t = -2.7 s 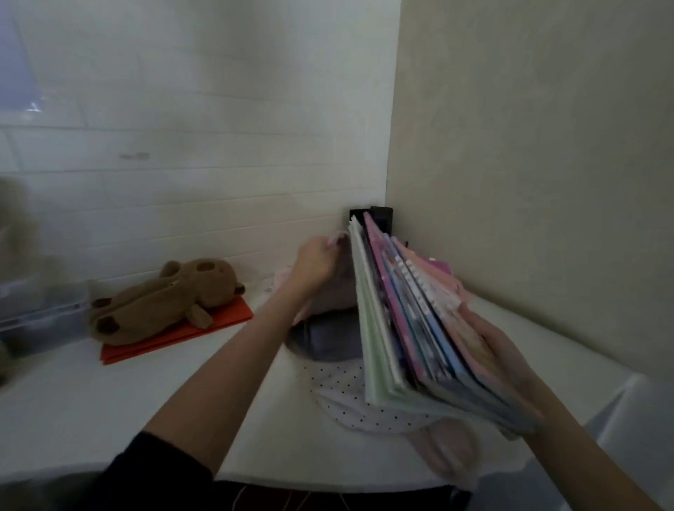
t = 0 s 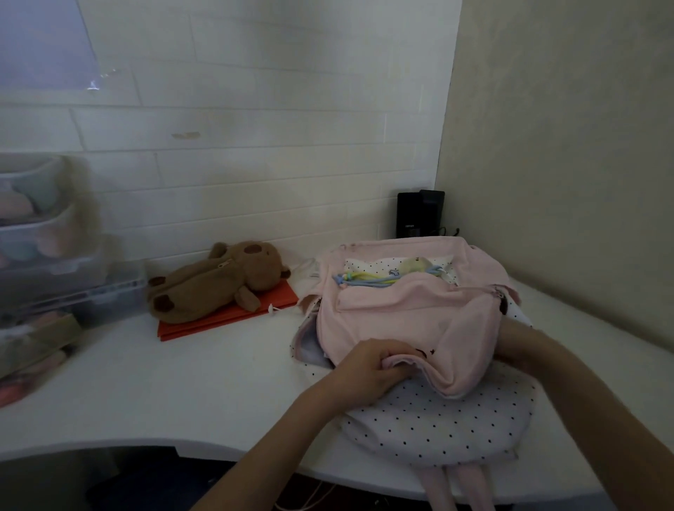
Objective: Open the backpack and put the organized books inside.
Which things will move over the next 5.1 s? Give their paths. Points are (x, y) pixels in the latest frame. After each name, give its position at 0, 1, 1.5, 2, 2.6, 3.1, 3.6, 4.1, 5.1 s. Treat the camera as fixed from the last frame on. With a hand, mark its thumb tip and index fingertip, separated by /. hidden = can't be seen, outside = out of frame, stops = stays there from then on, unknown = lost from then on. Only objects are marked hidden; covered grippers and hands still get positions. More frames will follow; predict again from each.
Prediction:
pink and white polka-dot backpack: (416, 342) (417, 321) (411, 322) (411, 324) (418, 350) (418, 344) (414, 348) (416, 345) (415, 340)
flat white packet with barcode: hidden hidden hidden (327, 196) (484, 200) (500, 216) (466, 225) (387, 287) (372, 282)
left hand: (414, 362)/(425, 357) (314, 275)/(305, 264) (323, 269)/(321, 263) (294, 196)/(297, 215) (406, 318)/(402, 288) (419, 295)/(421, 286) (418, 294)/(413, 306) (397, 303)/(399, 276) (366, 274)/(362, 276)
right hand: (471, 335)/(460, 326) (358, 275)/(369, 288) (359, 272)/(370, 280) (354, 251)/(350, 249) (453, 211)/(446, 203) (471, 221)/(463, 219) (436, 232)/(427, 228) (413, 284)/(391, 265) (397, 284)/(365, 260)

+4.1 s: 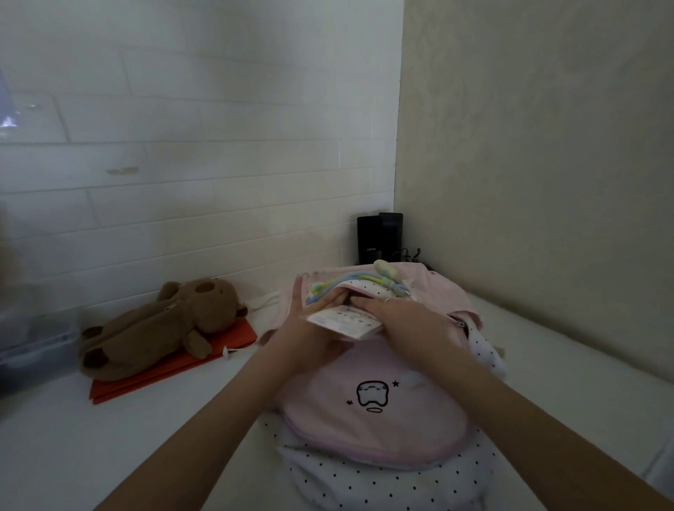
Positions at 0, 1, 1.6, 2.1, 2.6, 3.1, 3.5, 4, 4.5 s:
flat white packet with barcode: (345, 320) (310, 318) (324, 328) (322, 323) (314, 324) (320, 326) (317, 329) (313, 337) (317, 336)
left hand: (356, 336)/(359, 306) (323, 308)/(320, 309) (324, 340)/(312, 328) (318, 349)/(310, 338) (316, 339)/(309, 334) (297, 340)/(298, 335) (311, 338)/(309, 339) (323, 321)/(314, 318) (316, 300)/(312, 302)
right hand: (372, 315)/(348, 296) (354, 317)/(321, 293) (369, 324)/(331, 308) (362, 320)/(334, 300) (358, 319)/(349, 305) (361, 318)/(354, 312) (331, 317)/(330, 309) (349, 338)/(323, 323) (348, 313)/(336, 303)

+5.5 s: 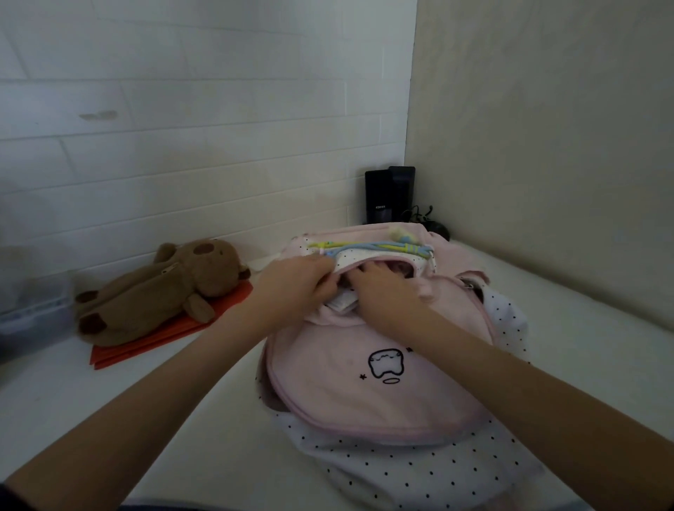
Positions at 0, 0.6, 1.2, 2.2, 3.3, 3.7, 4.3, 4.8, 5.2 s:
pink and white polka-dot backpack: (390, 350) (391, 353) (392, 360) (405, 340) (410, 344) (408, 338) (404, 359) (402, 352) (403, 349)
flat white packet with barcode: (343, 300) (361, 299) (361, 299) (343, 294) (340, 298) hidden hidden hidden hidden
left hand: (342, 272)/(326, 278) (354, 303)/(344, 276) (341, 299)/(343, 294) (351, 252)/(342, 258) (335, 273)/(323, 290) (330, 279)/(317, 299) (331, 295)/(315, 296) (331, 291)/(331, 283) (317, 305)/(333, 301)
right hand: (350, 292)/(345, 263) (368, 299)/(399, 284) (326, 313)/(326, 308) (376, 262)/(398, 251) (342, 266)/(341, 257) (355, 265)/(350, 260) (332, 312)/(342, 310) (334, 287)/(334, 282) (352, 280)/(385, 284)

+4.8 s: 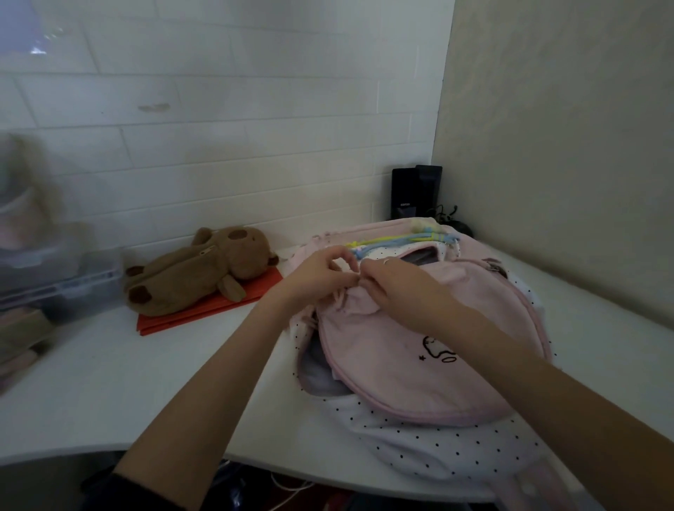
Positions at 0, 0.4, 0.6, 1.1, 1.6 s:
left hand: (356, 279)/(357, 271) (342, 292)/(357, 289) (342, 288)/(356, 286) (408, 266)/(402, 272) (403, 266)/(375, 279)
right hand: (360, 274)/(360, 270) (377, 269)/(409, 275) (403, 261)/(434, 265) (396, 259)/(415, 257) (422, 253)/(429, 255)

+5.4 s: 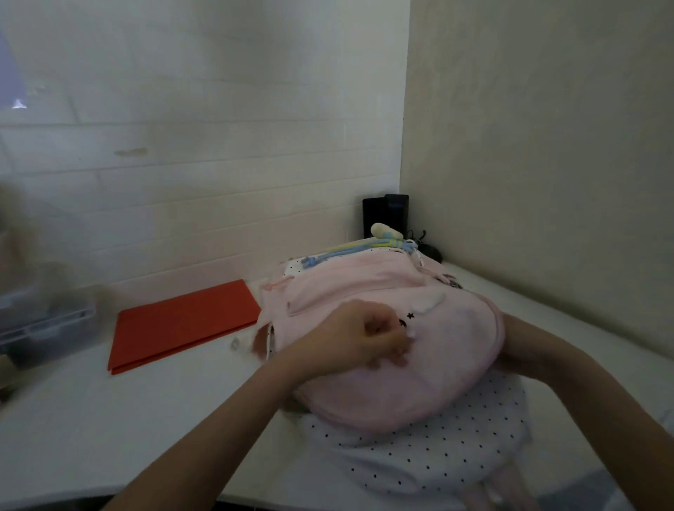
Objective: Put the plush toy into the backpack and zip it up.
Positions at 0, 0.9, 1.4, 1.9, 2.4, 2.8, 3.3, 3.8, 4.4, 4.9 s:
pink and white polka-dot backpack: (400, 358) (392, 345) (383, 346) (385, 349) (396, 351) (392, 355) (392, 354) (400, 364) (397, 359) (407, 346)
left hand: (413, 335)/(399, 351) (291, 313)/(286, 302) (313, 299)/(304, 309) (308, 297)/(299, 311) (396, 270)/(391, 278) (396, 270)/(388, 279) (391, 265)/(385, 273) (455, 290)/(472, 290) (470, 306)/(470, 301) (460, 251)/(459, 252)
right hand: (437, 331)/(444, 323) (276, 281)/(284, 289) (324, 255)/(342, 271) (419, 253)/(423, 270) (438, 261)/(442, 280) (428, 305)/(438, 303) (482, 290)/(471, 296) (517, 287)/(517, 299) (495, 318)/(494, 312) (482, 407)/(510, 421)

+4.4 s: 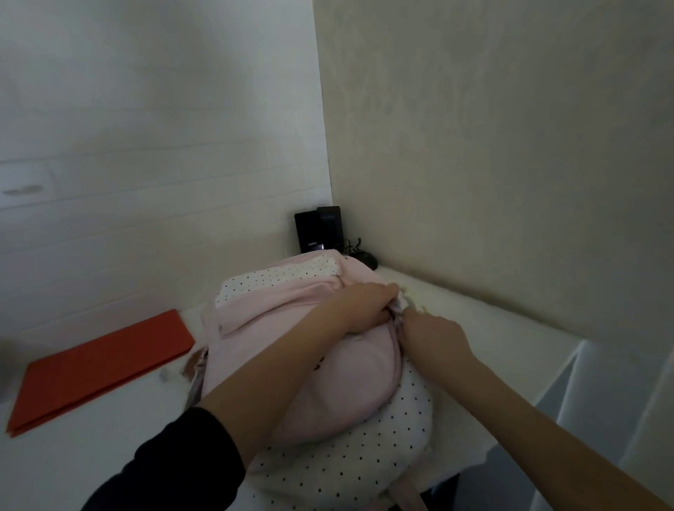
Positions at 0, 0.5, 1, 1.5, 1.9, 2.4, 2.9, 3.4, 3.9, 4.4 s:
pink and white polka-dot backpack: (321, 369) (321, 355) (303, 349) (301, 362) (306, 362) (305, 368) (280, 392) (287, 378) (296, 380) (311, 381)
left hand: (385, 307)/(386, 303) (373, 256)/(374, 257) (388, 326)/(346, 340) (309, 328)/(323, 350) (326, 357)/(303, 384) (260, 358)/(225, 393) (237, 354)/(231, 391) (156, 360)/(130, 393) (182, 346)/(153, 383) (209, 314)/(190, 340)
right hand: (405, 316)/(406, 310) (380, 404)/(399, 412) (306, 389)/(323, 411) (307, 369)/(292, 371) (365, 366)/(346, 370) (377, 335)/(359, 339) (228, 387)/(285, 386) (253, 391)/(298, 366) (170, 447)/(207, 400) (188, 434)/(244, 405)

